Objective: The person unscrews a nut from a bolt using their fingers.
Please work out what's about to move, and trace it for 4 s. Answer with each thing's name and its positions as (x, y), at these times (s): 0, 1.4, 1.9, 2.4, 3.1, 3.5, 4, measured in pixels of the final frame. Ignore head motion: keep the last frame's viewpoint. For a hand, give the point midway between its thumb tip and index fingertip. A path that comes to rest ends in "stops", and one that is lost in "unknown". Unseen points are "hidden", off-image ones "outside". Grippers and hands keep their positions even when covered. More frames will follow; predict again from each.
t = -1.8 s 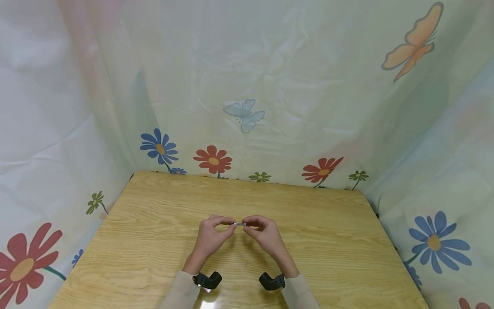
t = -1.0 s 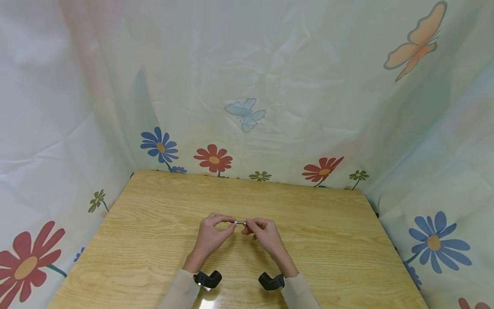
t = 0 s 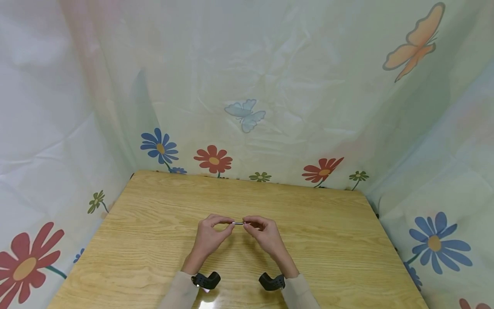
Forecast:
small silver bolt: (239, 223) (238, 234) stops
small metal nut: (245, 223) (243, 235) (243, 237) (248, 237) (247, 238) stops
left hand: (245, 224) (245, 234) stops
right hand: (255, 222) (253, 235) (252, 238) (258, 237) (256, 238) stops

